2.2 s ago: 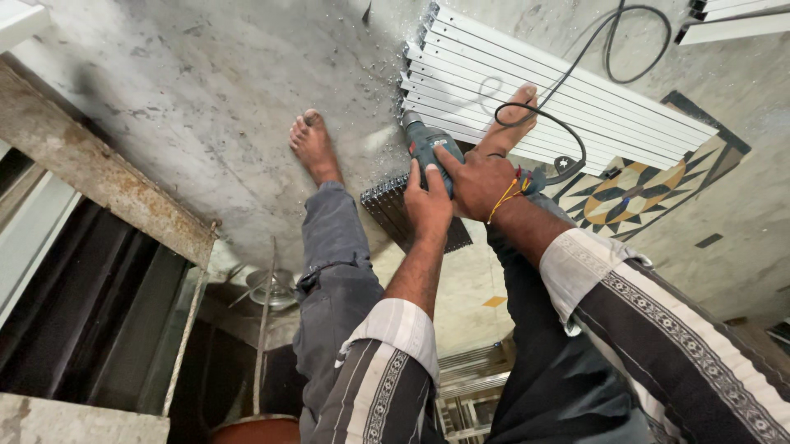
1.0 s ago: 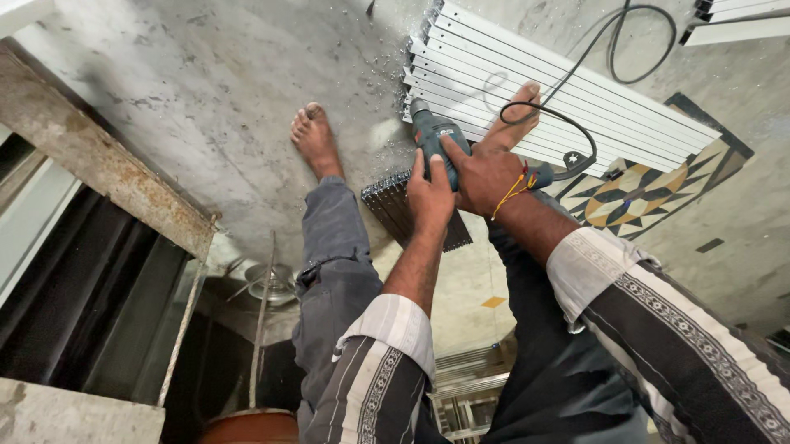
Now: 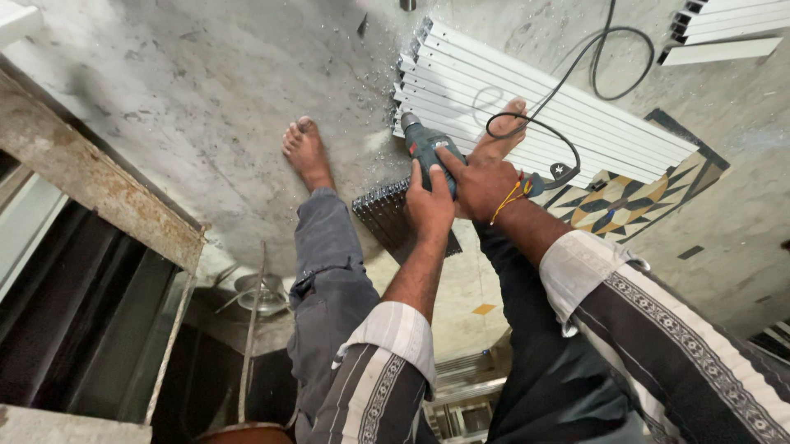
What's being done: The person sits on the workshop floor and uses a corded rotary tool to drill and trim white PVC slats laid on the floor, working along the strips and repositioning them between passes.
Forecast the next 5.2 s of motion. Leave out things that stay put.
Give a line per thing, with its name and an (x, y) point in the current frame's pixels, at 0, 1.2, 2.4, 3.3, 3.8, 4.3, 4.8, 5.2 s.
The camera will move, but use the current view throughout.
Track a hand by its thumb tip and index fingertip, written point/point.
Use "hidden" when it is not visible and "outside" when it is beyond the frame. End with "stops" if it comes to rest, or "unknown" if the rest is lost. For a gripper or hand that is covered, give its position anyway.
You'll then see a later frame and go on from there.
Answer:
teal corded electric drill: (432, 154) (429, 146) (427, 141) (446, 141) (437, 139) stops
left hand: (437, 165)/(416, 158) (431, 161)/(411, 152) (425, 153)/(409, 147) (447, 157)/(425, 149) (440, 152)/(418, 144) (443, 148)/(419, 142) (440, 156)/(419, 148) (434, 148)/(416, 142)
right hand: (445, 202)/(442, 150) (436, 196)/(440, 140) (430, 191)/(435, 132) (450, 196)/(456, 134) (446, 188)/(448, 131) (443, 185)/(447, 128) (444, 187)/(445, 133) (437, 182)/(440, 124)

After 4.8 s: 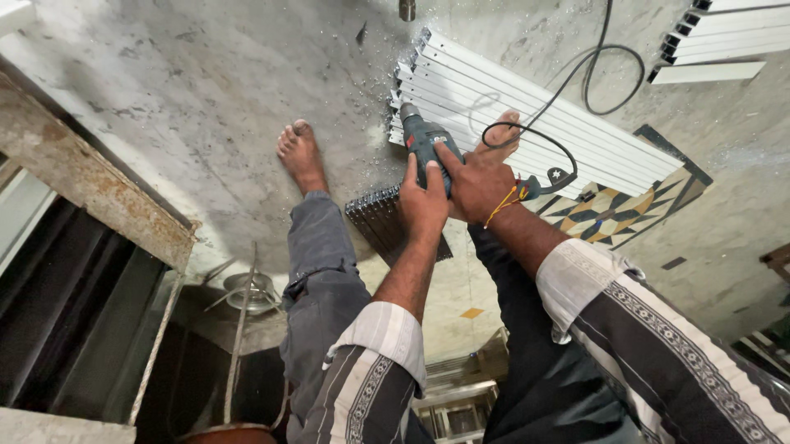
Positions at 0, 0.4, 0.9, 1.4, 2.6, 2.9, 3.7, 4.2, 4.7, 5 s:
teal corded electric drill: (431, 147) (429, 142) (433, 139) (434, 135) (434, 131) (430, 128) (432, 125) stops
left hand: (434, 165)/(413, 156) (429, 157)/(411, 149) (439, 158)/(416, 148) (441, 149)/(418, 141) (444, 152)/(419, 142) (439, 146)/(413, 135) (441, 140)/(414, 131) (451, 133)/(420, 126) (447, 140)/(420, 131) (437, 137)/(413, 131)
right hand: (437, 196)/(440, 142) (431, 192)/(436, 133) (442, 192)/(446, 135) (444, 189)/(447, 130) (445, 188)/(449, 129) (439, 184)/(445, 125) (443, 180)/(446, 120) (448, 171)/(452, 116) (448, 176)/(452, 121) (443, 168)/(447, 116)

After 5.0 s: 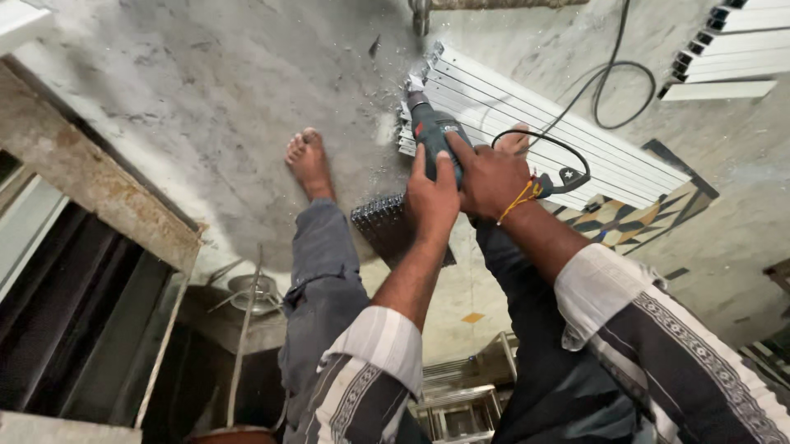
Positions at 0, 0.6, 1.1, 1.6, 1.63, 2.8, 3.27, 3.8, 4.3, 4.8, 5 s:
teal corded electric drill: (439, 136) (453, 142) (453, 137) (452, 136) (452, 136) (465, 143) (457, 131) (456, 126) (453, 121) (448, 117) (448, 113)
left hand: (444, 154)/(420, 145) (466, 163)/(437, 151) (469, 156)/(438, 145) (462, 153)/(434, 144) (461, 152)/(434, 142) (479, 175)/(448, 150) (469, 163)/(439, 142) (467, 151)/(434, 135) (449, 145)/(427, 135) (438, 137)/(424, 128) (436, 133)/(425, 125)
right hand: (448, 183)/(454, 133) (463, 198)/(470, 139) (464, 185)/(470, 132) (464, 188)/(466, 132) (462, 185)/(464, 131) (473, 205)/(479, 140) (468, 190)/(470, 125) (470, 185)/(467, 121) (460, 176)/(460, 112) (449, 172)/(454, 108) (448, 168)/(449, 104)

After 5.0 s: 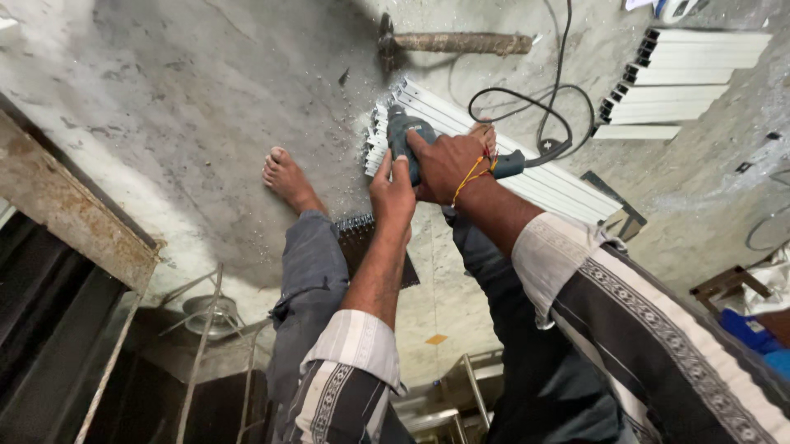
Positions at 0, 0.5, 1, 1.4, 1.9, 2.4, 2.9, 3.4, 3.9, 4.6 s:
teal corded electric drill: (412, 141) (434, 149) (430, 147) (428, 145) (427, 142) (422, 136) (436, 139) (436, 137) (437, 134) (429, 132)
left hand: (402, 158)/(392, 150) (445, 174)/(419, 160) (444, 171)/(415, 157) (443, 167)/(414, 154) (435, 161)/(410, 150) (421, 149)/(403, 141) (448, 164)/(420, 152) (448, 162)/(419, 150) (453, 155)/(421, 145) (437, 157)/(413, 143)
right hand: (412, 190)/(413, 132) (449, 206)/(447, 142) (450, 200)/(445, 139) (447, 198)/(443, 138) (440, 192)/(434, 134) (430, 188)/(427, 129) (448, 195)/(447, 132) (455, 191)/(448, 128) (457, 184)/(452, 127) (434, 183)/(444, 121)

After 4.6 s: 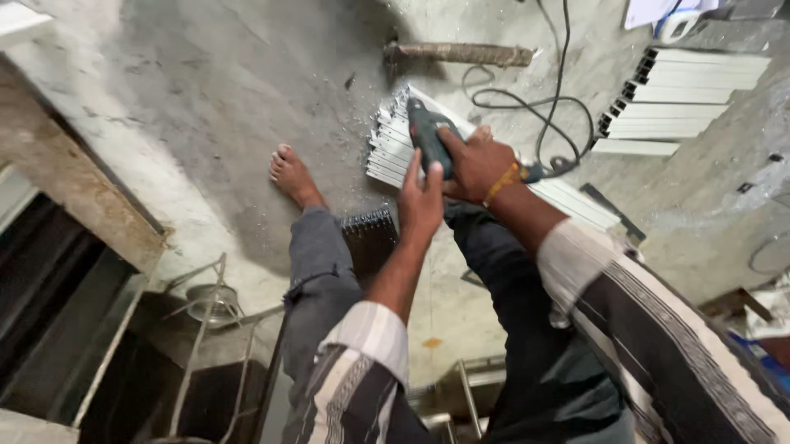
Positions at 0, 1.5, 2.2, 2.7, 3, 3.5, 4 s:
teal corded electric drill: (432, 137) outside outside outside (578, 425) (582, 386) (533, 302)
left hand: (438, 161)/(417, 146) outside (424, 419)/(442, 422) outside/(543, 429) (530, 411)/(546, 380) (567, 357)/(565, 335) (534, 305)/(522, 278)
right hand: (435, 186)/(447, 127) outside outside outside/(574, 443) (571, 438)/(567, 423) (578, 411)/(581, 386) (520, 339)/(540, 317)

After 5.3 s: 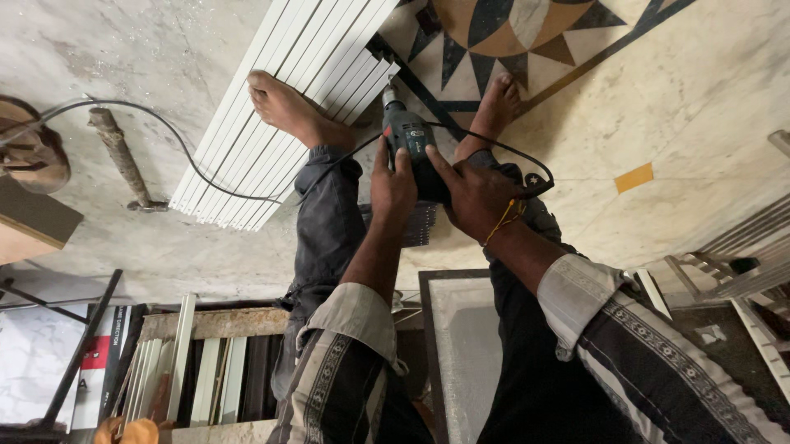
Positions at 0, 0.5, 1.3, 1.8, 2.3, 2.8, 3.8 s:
teal corded electric drill: (412, 144) (411, 144) (409, 136) (405, 137) (398, 133) (399, 129) (385, 128)
left hand: (403, 149)/(382, 135) (401, 149)/(383, 135) (388, 134)/(385, 121) (384, 140)/(381, 128) (380, 138)/(373, 125) (380, 133)/(375, 122) (365, 135)/(362, 123)
right hand: (446, 193)/(431, 146) (450, 191)/(429, 145) (438, 155)/(405, 127) (445, 164)/(408, 137) (435, 161)/(403, 129) (437, 153)/(401, 127) (426, 157)/(389, 125)

